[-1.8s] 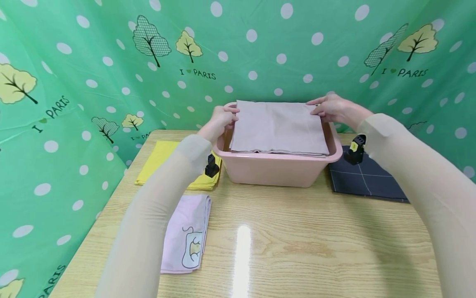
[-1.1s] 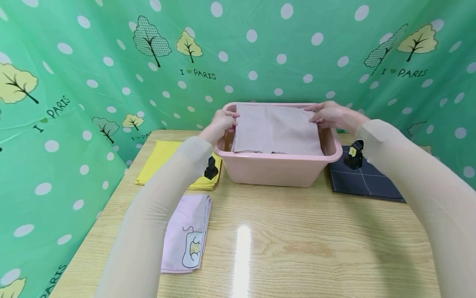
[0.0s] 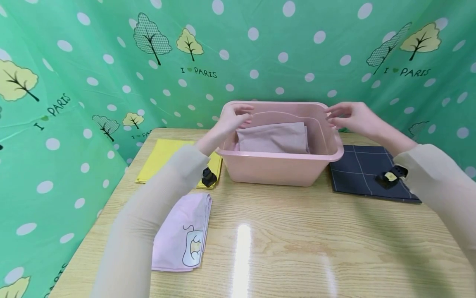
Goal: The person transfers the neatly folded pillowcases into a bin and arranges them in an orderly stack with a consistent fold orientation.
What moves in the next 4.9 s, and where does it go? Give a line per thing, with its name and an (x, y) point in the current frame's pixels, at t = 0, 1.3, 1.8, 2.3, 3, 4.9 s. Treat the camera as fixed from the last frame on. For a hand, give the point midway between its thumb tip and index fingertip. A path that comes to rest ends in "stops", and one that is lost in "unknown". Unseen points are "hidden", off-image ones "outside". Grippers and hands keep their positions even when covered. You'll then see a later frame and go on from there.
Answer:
left hand: (250, 110) (299, 136) (317, 151) (331, 169) (339, 184) (339, 176)
right hand: (327, 114) (362, 131) (378, 140) (390, 151) (395, 165) (406, 164)

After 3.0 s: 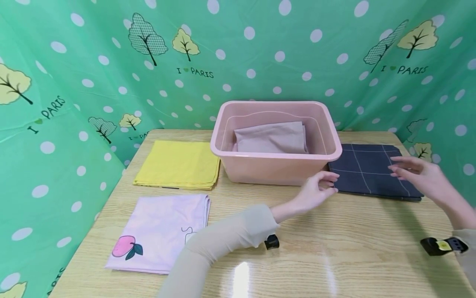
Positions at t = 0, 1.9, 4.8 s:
navy checked folded pillowcase: (370, 171) (371, 170) (379, 184)
right hand: (394, 164) (405, 163) unknown

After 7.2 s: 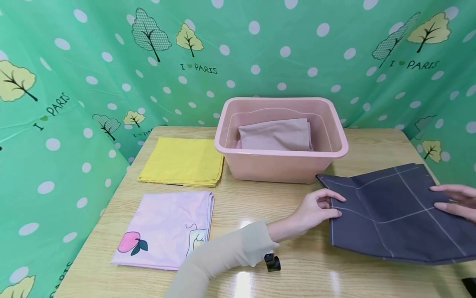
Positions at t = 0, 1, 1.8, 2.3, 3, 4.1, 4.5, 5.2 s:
navy checked folded pillowcase: (394, 212) (362, 212) (332, 210) (315, 209) (304, 203) (294, 176) (292, 166) (290, 150)
left hand: (343, 209) (310, 211) (281, 206) (266, 208) (252, 206) (241, 179) (239, 166) (240, 145)

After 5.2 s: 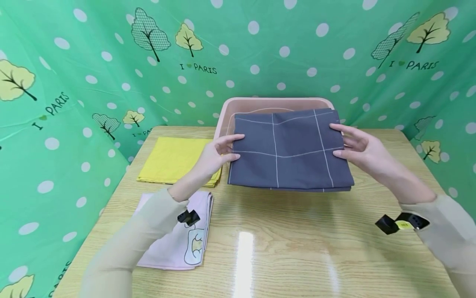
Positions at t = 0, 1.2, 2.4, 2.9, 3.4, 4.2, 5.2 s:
navy checked folded pillowcase: (289, 150) (288, 128) (282, 123) (280, 125) (274, 135) stops
left hand: (239, 145) (243, 120) (240, 115) (240, 117) (234, 119) (224, 137) (196, 162)
right hand: (332, 138) (327, 113) (316, 108) (316, 112) (310, 122) (292, 143) (263, 175)

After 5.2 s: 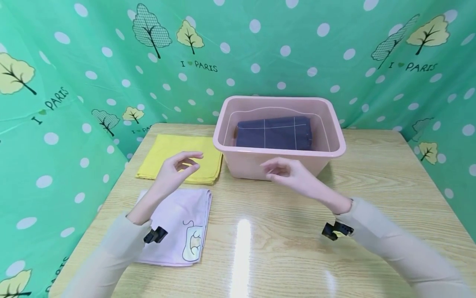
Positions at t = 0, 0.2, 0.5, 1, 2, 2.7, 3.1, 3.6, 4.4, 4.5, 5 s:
left hand: (197, 160) (190, 163) (179, 169) (157, 180) (125, 201) (122, 212) (123, 214) (125, 216) stops
right hand: (263, 173) (257, 179) (248, 185) (232, 196) (210, 207) (206, 208) (206, 207) (206, 208) (192, 218) (191, 218) (193, 213)

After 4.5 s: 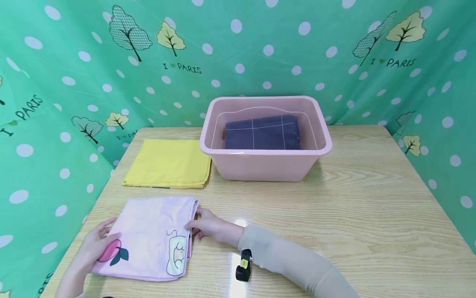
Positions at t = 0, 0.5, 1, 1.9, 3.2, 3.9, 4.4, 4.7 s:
pink peach-print folded pillowcase: (148, 237) (147, 236) (148, 232) (149, 220) (157, 196) (170, 175) (190, 157) (203, 147)
left hand: (112, 228) (112, 228) (118, 218) (115, 205) (109, 187) (118, 163) (139, 141) (154, 127)
right hand: (179, 224) (181, 219) (183, 211) (184, 197) (194, 169) (214, 151) (236, 134) (249, 124)

